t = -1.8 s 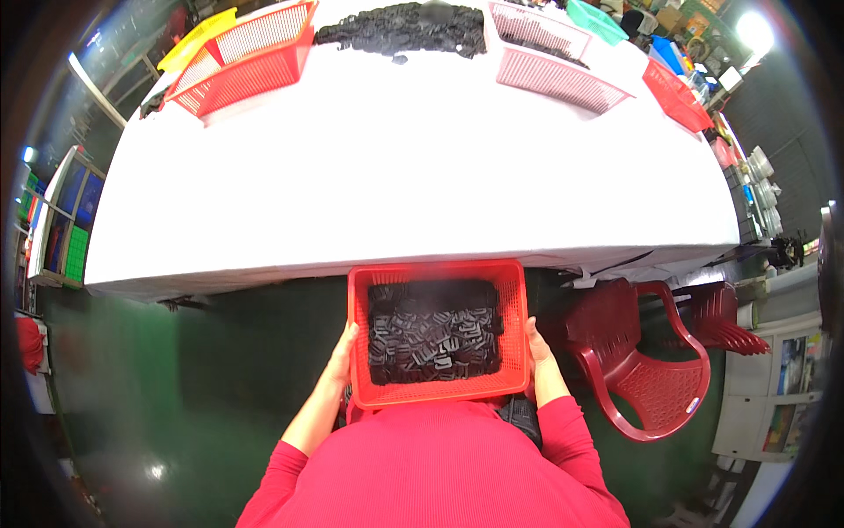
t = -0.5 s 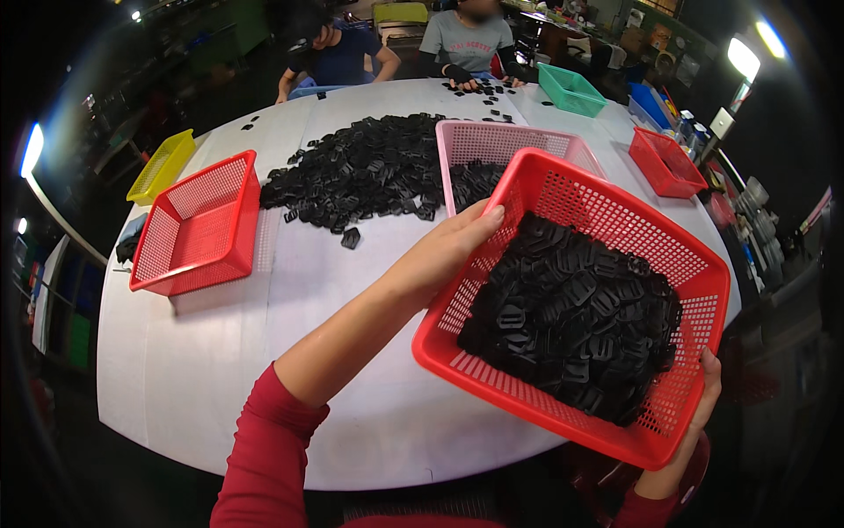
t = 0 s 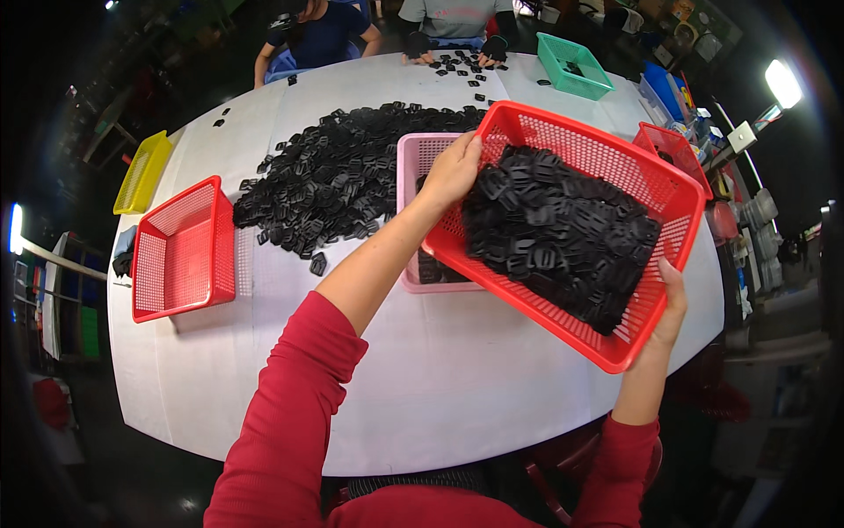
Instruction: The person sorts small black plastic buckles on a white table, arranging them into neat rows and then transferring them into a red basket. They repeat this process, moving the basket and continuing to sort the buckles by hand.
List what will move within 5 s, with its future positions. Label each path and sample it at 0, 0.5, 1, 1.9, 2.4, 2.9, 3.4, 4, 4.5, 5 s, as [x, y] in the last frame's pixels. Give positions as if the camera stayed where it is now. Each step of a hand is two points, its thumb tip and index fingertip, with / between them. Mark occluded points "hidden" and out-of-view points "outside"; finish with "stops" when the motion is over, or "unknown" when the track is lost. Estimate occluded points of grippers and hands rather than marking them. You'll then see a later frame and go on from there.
red plastic basket: [567, 231] [538, 219] [555, 196] [537, 185] [504, 382] [467, 397] stops
batch of black plastic buckles: [559, 238] [522, 218] [495, 206] [476, 220] stops
heap of black plastic buckles: [290, 201] [290, 201] [290, 201] [290, 201] [290, 201] [290, 201] [278, 202] [276, 230] [312, 266] [345, 306]
left hand: [475, 137]/[480, 134] [448, 164]/[450, 161] [454, 160]/[459, 165] [436, 184]/[440, 173] [301, 334]/[308, 325] [280, 332]/[283, 321] [269, 244]/[252, 236] [262, 241]/[245, 238] [270, 243]/[266, 232] [319, 298]/[319, 281]
right hand: [663, 260]/[644, 235] [595, 208]/[615, 184] [574, 187]/[609, 137] [556, 253]/[575, 191] [600, 378]/[601, 356] [522, 318]/[528, 286] [261, 196]/[256, 188] [260, 233]/[256, 224] [298, 272]/[293, 265] [338, 322]/[336, 311]

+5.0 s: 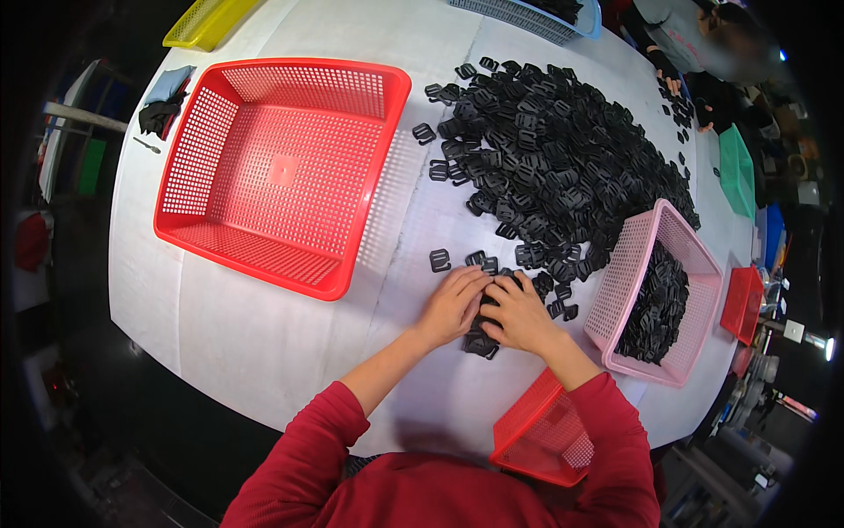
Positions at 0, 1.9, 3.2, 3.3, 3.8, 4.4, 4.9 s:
heap of black plastic buckles: [491, 306] [487, 294] [491, 333] [488, 334] [496, 310] [486, 304] [477, 315]
left hand: [476, 295]/[489, 279] [457, 235]/[460, 218] [487, 107]/[485, 108] [509, 123]/[506, 125] [560, 218]/[556, 212] [556, 311]/[556, 300] [533, 355]/[537, 335]
right hand: [484, 328]/[486, 314] [462, 219]/[462, 207] [493, 330]/[494, 318] [492, 341]/[492, 327] [496, 421]/[496, 410] [508, 473]/[511, 471] [600, 464]/[619, 460]

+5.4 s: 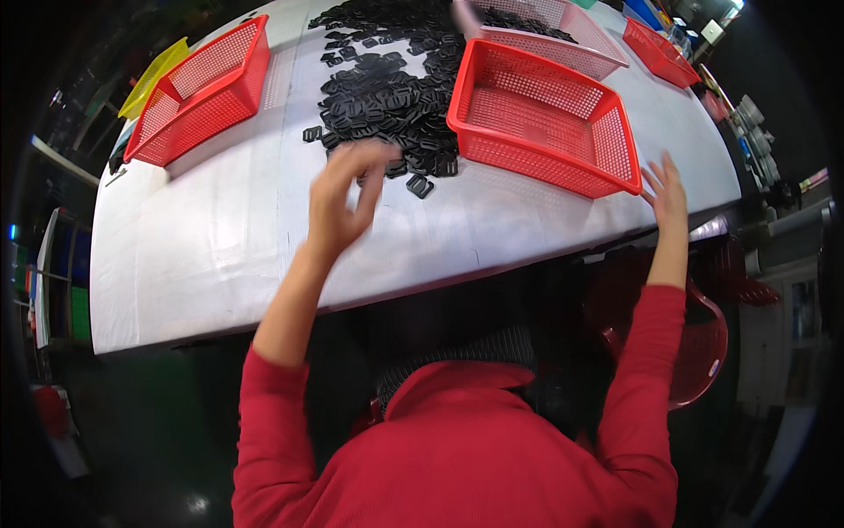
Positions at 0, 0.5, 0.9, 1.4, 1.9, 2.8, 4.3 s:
red plastic basket: [543, 121] [543, 121] [543, 121] [543, 121] [557, 119] [458, 366] [452, 332]
left hand: [381, 167]/[390, 155] [368, 418]/[361, 417] [366, 401]/[359, 402] [371, 410]/[363, 410] [402, 320]/[403, 308] [385, 399]/[373, 363] [371, 361]/[368, 351]
right hand: [662, 156]/[659, 155] [556, 357]/[551, 372] [545, 382]/[547, 379] [581, 325]/[583, 329] [616, 139]/[618, 131] [556, 359]/[564, 322] [526, 308]/[509, 314]

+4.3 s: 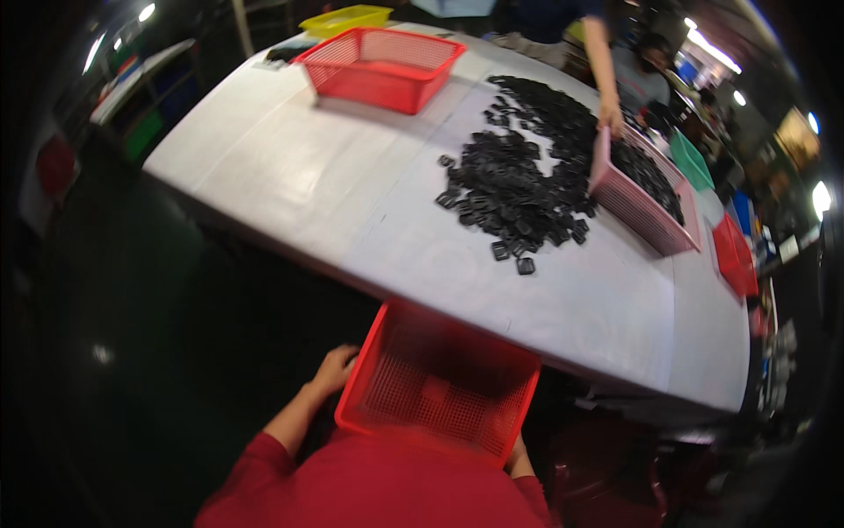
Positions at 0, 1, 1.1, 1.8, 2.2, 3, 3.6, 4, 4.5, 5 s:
black plastic buckle: [501, 251] [501, 251] [501, 251] [501, 251] [500, 300] [510, 289] [501, 306] stops
black plastic buckle: hidden hidden hidden hidden [541, 278] [536, 265] [523, 288] stops
black plastic buckle: hidden hidden hidden hidden [565, 254] [565, 254] [565, 254] [563, 269] [564, 281] [564, 292]
left hand: [360, 361]/[362, 353] [443, 281]/[459, 270] [470, 276]/[483, 264] [511, 269]/[524, 244] [481, 310]/[500, 293] [498, 289]/[510, 276] [473, 264]/[484, 252] [511, 267]/[531, 256] [482, 236]/[504, 228] [457, 248]/[471, 240]
right hand: [507, 407]/[490, 404] [546, 305]/[552, 289] [534, 292]/[544, 274] [539, 263]/[544, 247] [535, 290]/[542, 272] [533, 277]/[537, 261] [530, 281]/[532, 261] [558, 278]/[563, 266] [538, 252]/[547, 243] [576, 279]/[578, 283]

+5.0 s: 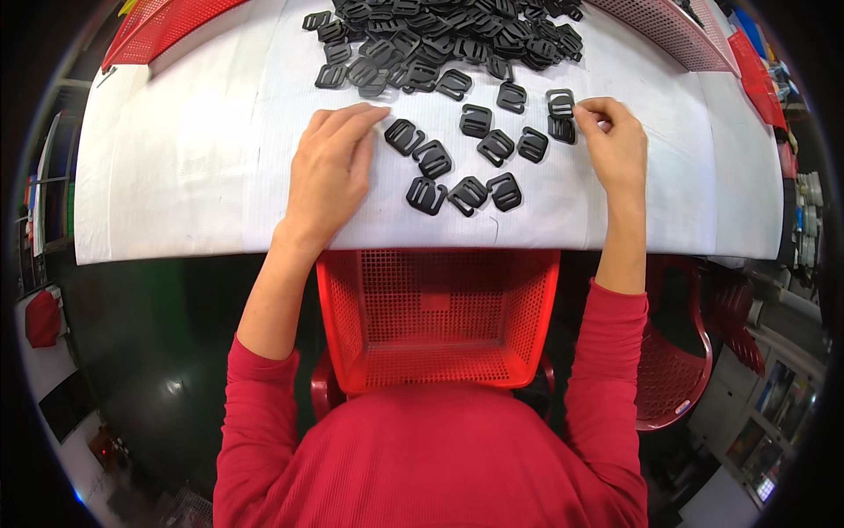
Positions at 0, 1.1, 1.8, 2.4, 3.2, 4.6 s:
black plastic buckle: [504, 191] [502, 222] hidden hidden hidden hidden
black plastic buckle: [468, 195] [465, 216] hidden hidden hidden hidden
black plastic buckle: [496, 147] [478, 178] hidden hidden hidden hidden
handful of black plastic buckles: hidden hidden hidden [434, 128] [450, 147] [420, 159]
left hand: [367, 135]/[383, 112] [457, 179]/[463, 124] [349, 51]/[335, 27] [412, 139]/[431, 111] [424, 179]/[438, 138] [400, 180]/[399, 150]
right hand: [575, 108]/[579, 110] [488, 169]/[486, 123] [452, 117]/[460, 70] [421, 145]/[419, 89] [513, 160]/[519, 138] [443, 155]/[440, 136]

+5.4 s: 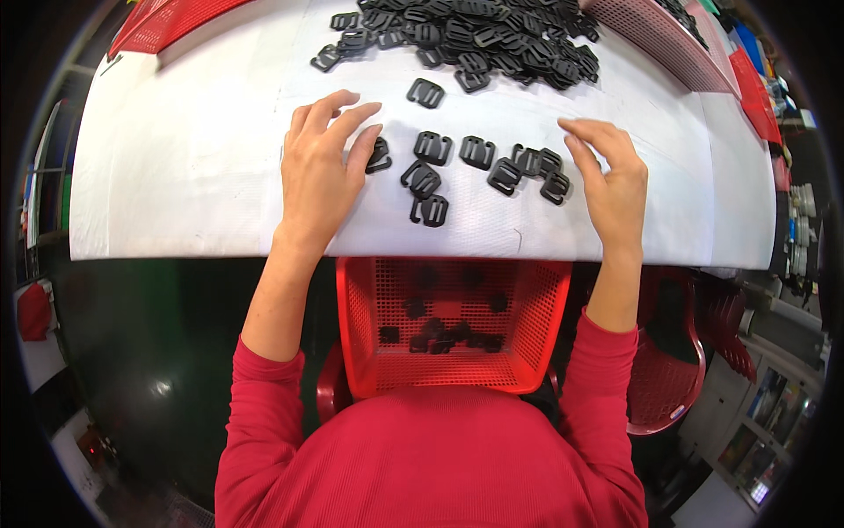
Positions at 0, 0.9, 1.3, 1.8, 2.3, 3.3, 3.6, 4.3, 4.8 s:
handful of black plastic buckles: [468, 165] [468, 165] [468, 165] [453, 175] [461, 311] stops
black plastic buckle: hidden hidden hidden hidden hidden [473, 210] [469, 216] [455, 211] [455, 211]
black plastic buckle: hidden hidden hidden hidden hidden [493, 182] [488, 180] [501, 200] [501, 200]
black plastic buckle: hidden hidden hidden hidden hidden [520, 163] [520, 162] [520, 173] [534, 181]
left hand: [375, 132]/[380, 112] [423, 232]/[439, 202] [416, 214]/[413, 150] [456, 198]/[453, 120] [444, 300]/[470, 246] [440, 169]/[452, 122] [458, 234]/[470, 207] [472, 156]/[479, 134] [511, 152]/[517, 123]
right hand: [569, 141]/[563, 123] [558, 174]/[562, 155] [558, 187]/[593, 150] [463, 192]/[477, 133] [491, 301]/[487, 254] [530, 167]/[534, 126] [495, 202]/[496, 180] [521, 200]/[524, 180] [543, 180]/[546, 162]

